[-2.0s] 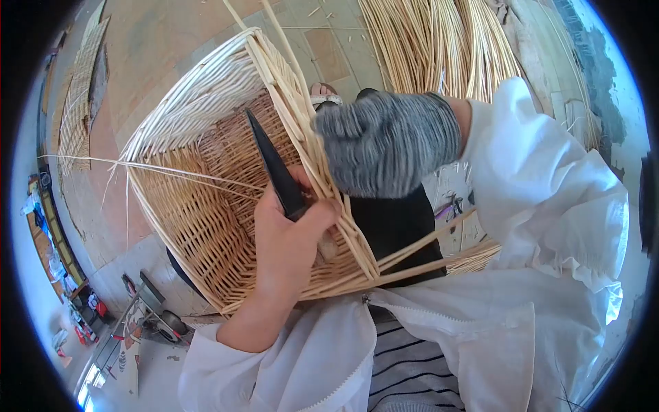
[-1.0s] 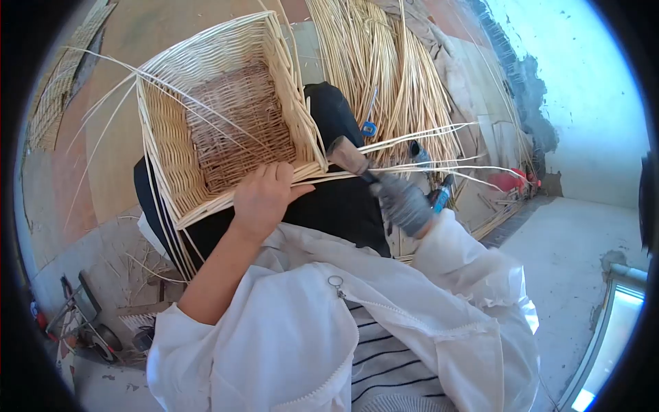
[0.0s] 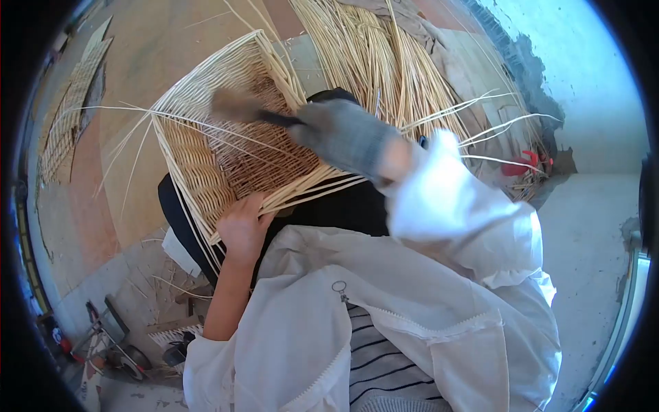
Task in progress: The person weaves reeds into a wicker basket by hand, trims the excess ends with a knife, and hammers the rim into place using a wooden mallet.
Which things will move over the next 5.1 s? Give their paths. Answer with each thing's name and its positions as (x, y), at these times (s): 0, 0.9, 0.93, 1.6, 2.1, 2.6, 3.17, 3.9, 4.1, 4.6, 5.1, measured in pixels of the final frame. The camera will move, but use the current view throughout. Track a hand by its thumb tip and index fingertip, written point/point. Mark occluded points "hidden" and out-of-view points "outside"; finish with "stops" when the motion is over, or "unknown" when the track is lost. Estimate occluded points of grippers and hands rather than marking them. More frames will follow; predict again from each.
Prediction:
square wicker basket: (245, 139) (264, 126) (264, 126) (254, 120) (258, 126) (258, 125) (265, 113) (280, 100) (271, 106) (262, 117) (249, 118)
black pointed knife tool with thick wooden handle: (263, 114) (254, 148) stops
left hand: (273, 209)/(263, 198) (346, 172)/(328, 164) (347, 173)/(328, 166) (342, 186)/(328, 176) (341, 184)/(328, 174) (341, 187)/(327, 177) (288, 72)/(297, 65) (284, 76)/(284, 67) (283, 61)/(284, 56) (256, 91)/(265, 73) (252, 150)/(257, 140)
right hand: (310, 130)/(310, 120) (387, 132)/(377, 129) (382, 124)/(371, 120) (330, 95)/(330, 97) (395, 159)/(393, 159) (320, 117)/(317, 118) (332, 127)/(326, 119) (327, 122)/(310, 92) (318, 132)/(301, 105) (318, 130)/(313, 93) (314, 133)/(317, 87)

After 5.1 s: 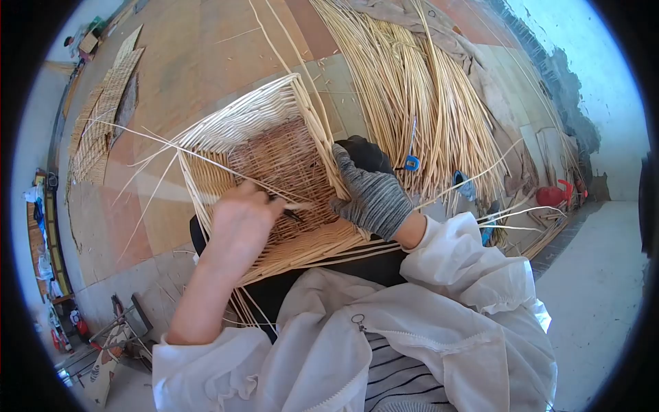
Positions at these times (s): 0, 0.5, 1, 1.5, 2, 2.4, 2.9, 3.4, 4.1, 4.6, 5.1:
square wicker basket: (270, 180) (283, 172) (301, 165) (282, 171) (296, 170) (295, 159) (303, 154) (314, 146) (306, 146) (296, 155) (288, 158)
black pointed knife tool with thick wooden handle: (289, 213) (289, 213) (289, 213) (270, 197) (268, 229) (275, 189) (282, 175) (298, 150) (294, 161) (311, 139) (316, 141)
left hand: (273, 218)/(277, 206) (310, 136)/(309, 124) (332, 131)/(336, 113) (253, 216)/(256, 205) (253, 230)/(257, 220) (278, 205)/(279, 176) (281, 192)/(287, 159) (293, 172)/(300, 157) (299, 173)/(305, 145) (287, 168)/(304, 131) (301, 184)/(312, 141)
right hand: (336, 198)/(340, 147) (341, 182)/(337, 153) (351, 163)/(351, 143) (340, 148)/(339, 135) (348, 145)/(339, 132) (349, 146)/(338, 132) (347, 144)/(340, 128) (352, 143)/(346, 128) (346, 143)/(342, 127) (311, 152)/(335, 113) (321, 147)/(328, 134)

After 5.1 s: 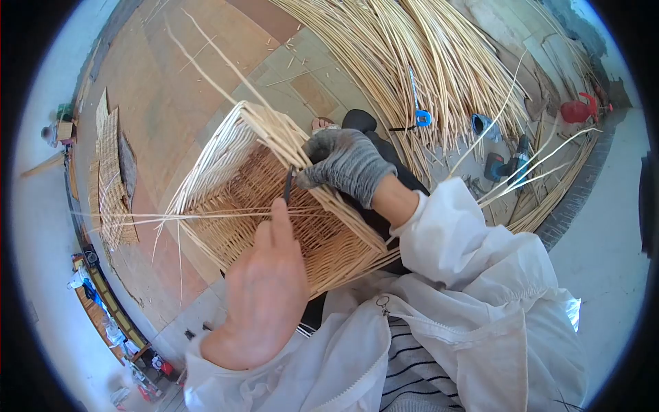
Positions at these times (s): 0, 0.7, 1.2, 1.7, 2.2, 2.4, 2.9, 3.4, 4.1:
square wicker basket: (273, 206) (262, 217) (251, 212) (248, 194) (249, 189) (249, 186) (250, 184) (232, 217) (261, 219)
black pointed knife tool with thick wooden handle: (287, 192) (419, 182) (437, 98) (400, 212) (419, 231) (422, 241) (440, 240) (305, 249) (310, 230)
left hand: (288, 250)/(280, 200) (329, 217)/(298, 185) (332, 197)/(275, 165) (330, 198)/(282, 164) (328, 199)/(283, 163) (325, 196)/(281, 160) (322, 196)/(282, 160) (262, 239)/(225, 204) (367, 262)/(338, 224)
right hand: (301, 180)/(306, 156) (424, 224)/(416, 206) (341, 147)/(335, 135) (320, 240)/(311, 218) (320, 213)/(306, 190) (325, 213)/(311, 195) (331, 219)/(317, 206) (304, 241)/(289, 227) (297, 166)/(286, 145)

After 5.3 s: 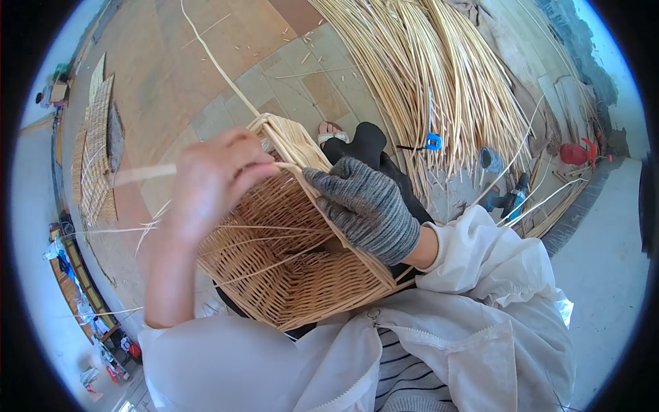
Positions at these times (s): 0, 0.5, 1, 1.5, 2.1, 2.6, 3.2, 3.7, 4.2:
square wicker basket: (288, 229) (287, 233) (283, 238) (288, 232) (296, 167) (300, 213) (270, 229) (266, 232) (284, 211)
purple-handled pruning shears: hidden hidden hidden hidden (476, 209) (453, 228) (458, 176) (324, 123) (438, 116)
long pale reed strand: (170, 170) (151, 132) (220, 301) (204, 294) (183, 235) (169, 166) (150, 100) (155, 93) (195, 212)
left hand: (268, 163)/(253, 158) (264, 145)/(255, 140) (258, 201)/(255, 180) (239, 210)/(245, 175) (206, 186)/(216, 149) (221, 161)/(230, 134) (211, 112)/(181, 100) (193, 108)/(183, 94) (262, 232)/(269, 225)
right hand: (329, 202)/(308, 174) (322, 214)/(310, 174) (323, 223)/(314, 168) (407, 166)/(385, 137) (461, 186)/(461, 187) (450, 198)/(448, 203) (442, 203)/(432, 164) (352, 136)/(352, 101) (431, 131)/(447, 125)

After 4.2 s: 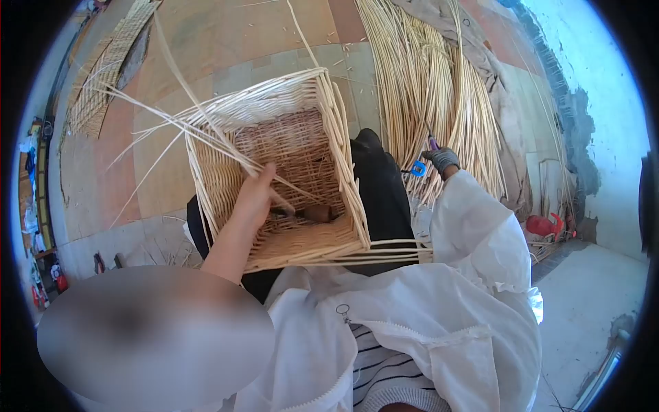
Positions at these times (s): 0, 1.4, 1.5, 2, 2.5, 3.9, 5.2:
square wicker basket: (278, 173) (278, 173) (278, 173) (278, 173) (278, 173) (297, 159) (312, 149)
black pointed knife tool with thick wooden handle: (301, 213) (282, 200) (271, 203) (293, 234) (316, 197) (318, 125) (357, 92)
purple-handled pruning shears: (432, 143) (441, 156) stops
left hand: (265, 167)/(271, 168) (193, 360)/(181, 360) (161, 344)/(152, 331) (294, 214)/(308, 214) (322, 202)/(333, 186) (310, 148)/(318, 114) (320, 120)/(342, 95)
right hand: (422, 154)/(437, 155) (299, 212)/(311, 203) (277, 224)/(291, 210) (370, 100)/(358, 79) (368, 119)/(360, 103) (369, 115)/(371, 107) (341, 105)/(369, 80)

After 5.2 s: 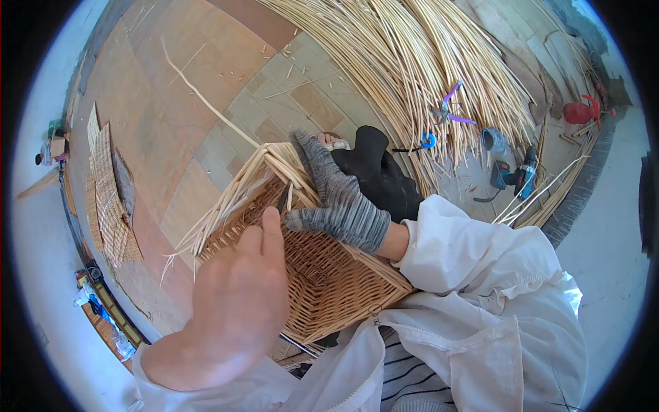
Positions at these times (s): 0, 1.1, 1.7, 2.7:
square wicker basket: (297, 245) (280, 272) (268, 251) (249, 236)
black pointed knife tool with thick wooden handle: (282, 203) (401, 229) (362, 194) (341, 242)
left hand: (268, 267)/(270, 217) (310, 253)/(310, 231) (320, 200)/(303, 194) (316, 209)/(305, 209)
right hand: (284, 209)/(299, 138) (411, 262)/(400, 242) (358, 217)/(349, 204) (322, 248)/(305, 228)

